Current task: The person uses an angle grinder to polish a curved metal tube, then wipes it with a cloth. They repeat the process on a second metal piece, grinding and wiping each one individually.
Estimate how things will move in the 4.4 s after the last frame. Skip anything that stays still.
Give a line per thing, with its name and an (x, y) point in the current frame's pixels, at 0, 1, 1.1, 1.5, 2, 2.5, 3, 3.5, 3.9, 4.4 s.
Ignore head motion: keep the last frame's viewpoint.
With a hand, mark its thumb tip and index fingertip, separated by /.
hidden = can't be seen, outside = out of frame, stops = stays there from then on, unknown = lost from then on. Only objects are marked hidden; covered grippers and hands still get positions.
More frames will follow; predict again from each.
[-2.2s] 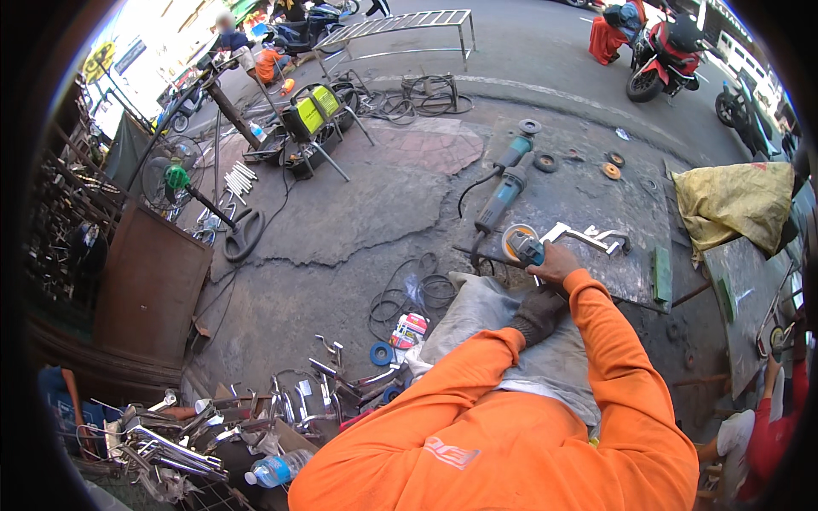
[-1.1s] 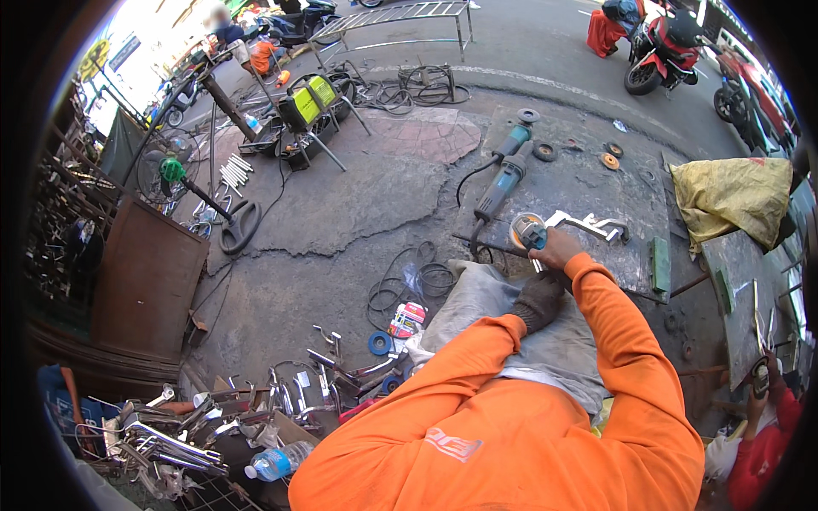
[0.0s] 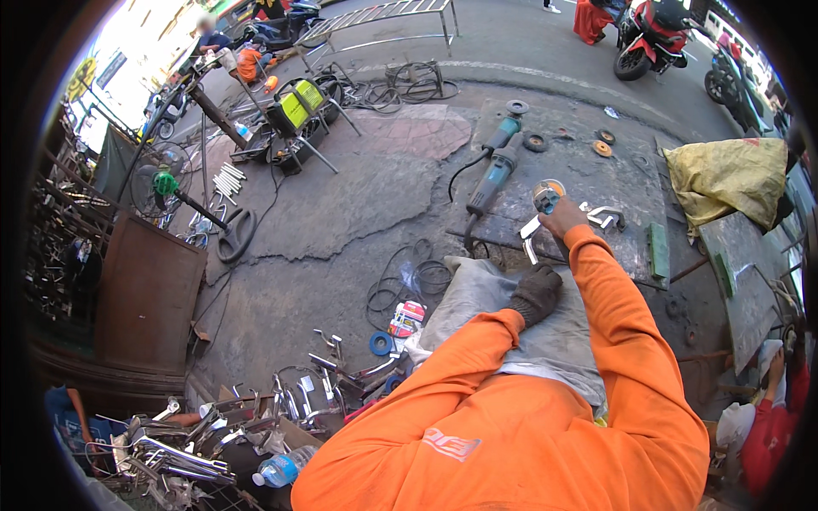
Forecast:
teal angle grinder with orange polishing disc: (551, 207) (539, 232) (539, 232) (563, 209) (557, 209) (531, 222) (549, 231) (571, 222) (560, 233) (570, 227)
curved chrome tube bracket: (574, 215) (570, 212) (571, 213) (541, 217) (537, 221) (569, 214) (588, 216) (598, 204) (596, 202) (603, 203)
left hand: (550, 289)/(557, 283) (552, 285)/(556, 278) (553, 287)/(556, 281) (553, 284)/(553, 282) (547, 286)/(550, 280) (548, 285)/(546, 281) (549, 283)/(554, 278) (548, 268)/(554, 261) (569, 255)/(560, 246) (568, 245)/(557, 240)
right hand: (539, 217)/(561, 210) (532, 244)/(552, 231) (532, 247)/(552, 235) (551, 219)/(573, 214) (548, 217)/(564, 217) (522, 229)/(540, 228) (537, 231)/(552, 231) (560, 235)/(584, 226) (554, 243)/(568, 233) (562, 240)/(583, 230)

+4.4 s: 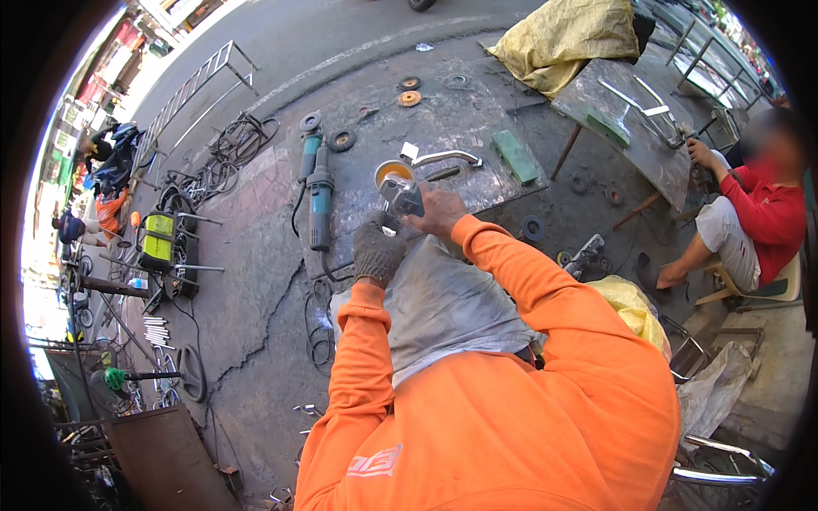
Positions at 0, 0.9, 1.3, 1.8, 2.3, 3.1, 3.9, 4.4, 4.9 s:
teal angle grinder with orange polishing disc: (409, 201) (471, 176) (469, 159) (488, 162) (550, 204) (445, 183) (407, 210) (412, 204) (412, 203)
curved chrome tube bracket: (417, 164) (389, 200) (385, 204) (391, 201) (387, 182) (377, 182) (368, 189) stops
left hand: (406, 227)/(395, 229) (415, 249)/(415, 243) (430, 262)/(434, 253) (439, 267)/(443, 260) (382, 239)/(378, 229) (361, 217)/(356, 213) (332, 162)/(332, 162) stops
right hand: (407, 219)/(425, 193) (456, 164)/(466, 168) (440, 163)/(463, 148) (462, 165)/(489, 152) (538, 180)/(542, 190) (426, 159)/(434, 171) (396, 185)/(401, 199) (400, 182)/(400, 196) (405, 177)/(398, 190)

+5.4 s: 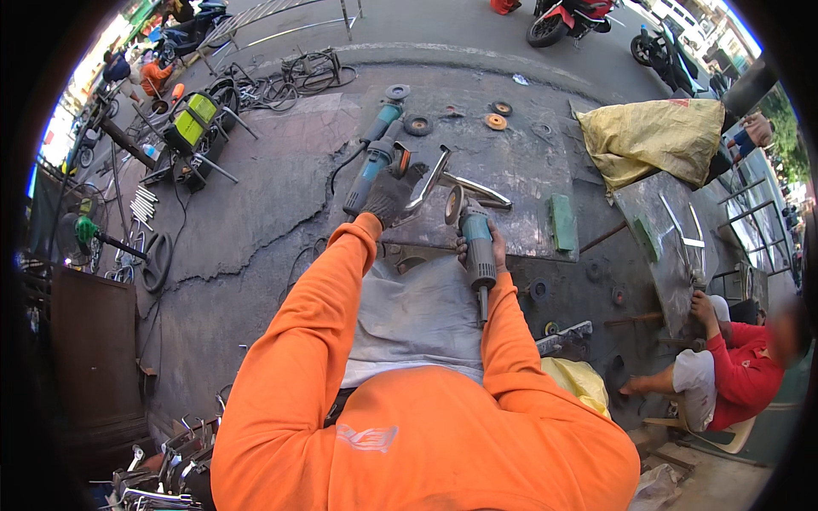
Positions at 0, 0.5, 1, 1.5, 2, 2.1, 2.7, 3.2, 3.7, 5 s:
teal angle grinder with orange polishing disc: (477, 235) (475, 230) (478, 230) (478, 232) (473, 232) (469, 232) (448, 230) (459, 225) (486, 251) (496, 243)
curved chrome tube bracket: (432, 183) (429, 198) (429, 199) (429, 198) (429, 199) (429, 197) (423, 208) (431, 197) (467, 191) (484, 195)
left hand: (419, 168)/(410, 182) (413, 170)/(403, 187) (412, 172)/(401, 181) (414, 171)/(399, 179) (408, 168)/(394, 177) (406, 166)/(392, 175) (395, 203)/(382, 200) (403, 213)/(399, 220) (436, 209)/(440, 221) (515, 293)/(506, 276)
right hand: (489, 219)/(456, 229) (488, 213)/(455, 229) (488, 208)/(457, 227) (488, 208)/(458, 228) (481, 206)/(461, 221) (472, 211)/(458, 223) (443, 204)/(443, 218) (452, 195)/(450, 209) (477, 232)/(481, 240) (491, 228)/(502, 241)

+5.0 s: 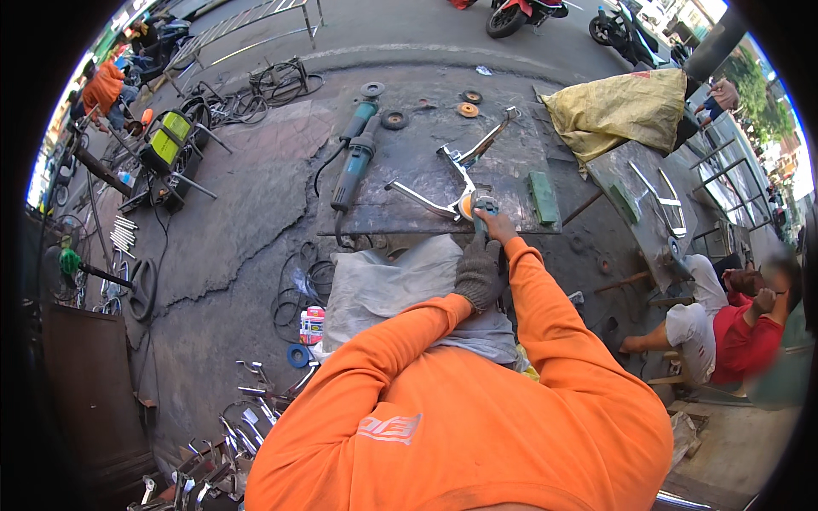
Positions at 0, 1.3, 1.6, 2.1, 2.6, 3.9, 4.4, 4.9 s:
teal angle grinder with orange polishing disc: (482, 222) (477, 183) (480, 190) (509, 170) (502, 172) (494, 178) (499, 168) (538, 230)
left hand: (508, 265)/(497, 250) (449, 231)/(443, 227) (454, 233)/(444, 228) (454, 233)/(445, 228) (451, 230)/(445, 228) (448, 236)/(438, 231) (449, 237)/(437, 231) (434, 232)/(425, 222)
right hand: (475, 209)/(486, 222) (464, 184)/(488, 186) (466, 194)/(492, 195) (494, 170)/(520, 171) (488, 176)/(515, 172) (484, 185)/(509, 178) (490, 175)/(513, 171) (556, 223)/(528, 225)

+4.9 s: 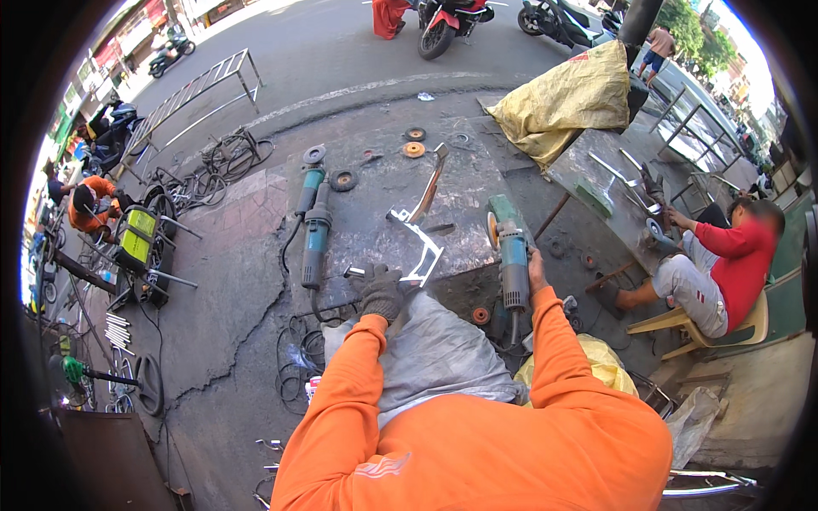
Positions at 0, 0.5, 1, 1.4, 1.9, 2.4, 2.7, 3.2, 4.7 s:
teal angle grinder with orange polishing disc: (511, 254) (480, 264) (455, 202) (456, 210) (470, 220) (490, 269) (474, 263) (472, 225) (488, 271)
curved chrome tube bracket: (419, 234) (418, 234) (414, 234) (414, 232) (412, 231) (398, 233) (387, 219) stops
left hand: (409, 286)/(398, 277) (374, 310)/(369, 301) (422, 281)/(404, 264) (423, 283)/(406, 268) (418, 285)/(405, 265) (377, 238)/(371, 239) (362, 216)/(346, 200) (334, 342)/(319, 335) (475, 286)/(464, 261)
right hand: (528, 243)/(501, 252) (494, 248)/(470, 257) (453, 179)/(450, 184) (455, 185)/(454, 190) (471, 200)/(468, 200) (485, 255)/(487, 261) (462, 260)/(471, 261) (461, 232)/(482, 215) (482, 275)/(485, 273)

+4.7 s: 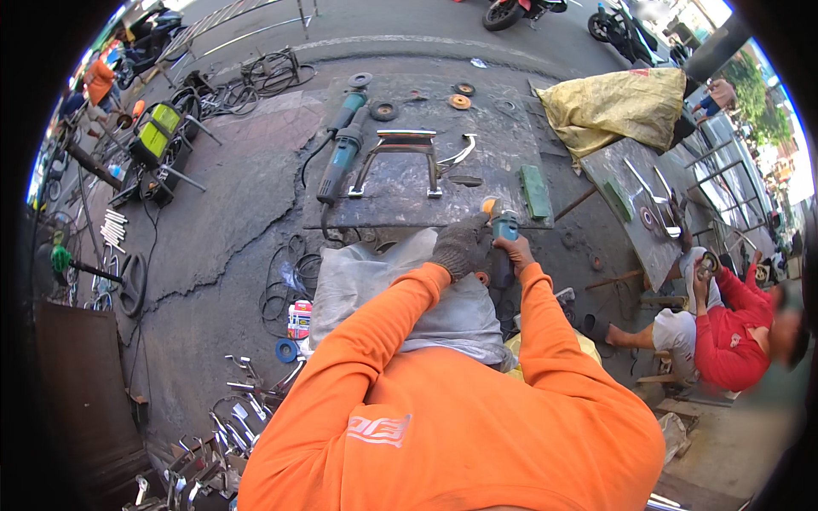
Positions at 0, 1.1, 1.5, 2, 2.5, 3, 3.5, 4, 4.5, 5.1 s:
teal angle grinder with orange polishing disc: (504, 233) (513, 235) (469, 215) (473, 213) (471, 206) (474, 207) (467, 214) stops
curved chrome tube bracket: (414, 148) (433, 160) (433, 163) (434, 163) (435, 170) (434, 167) stops
left hand: (491, 240)/(485, 214) (435, 159)/(414, 148) stops
right hand: (496, 237)/(499, 237) (500, 234)/(512, 234) (459, 228)/(471, 217) (469, 227)/(476, 214) (475, 222)/(476, 211) (476, 222)/(477, 208) (457, 224)/(469, 215) stops

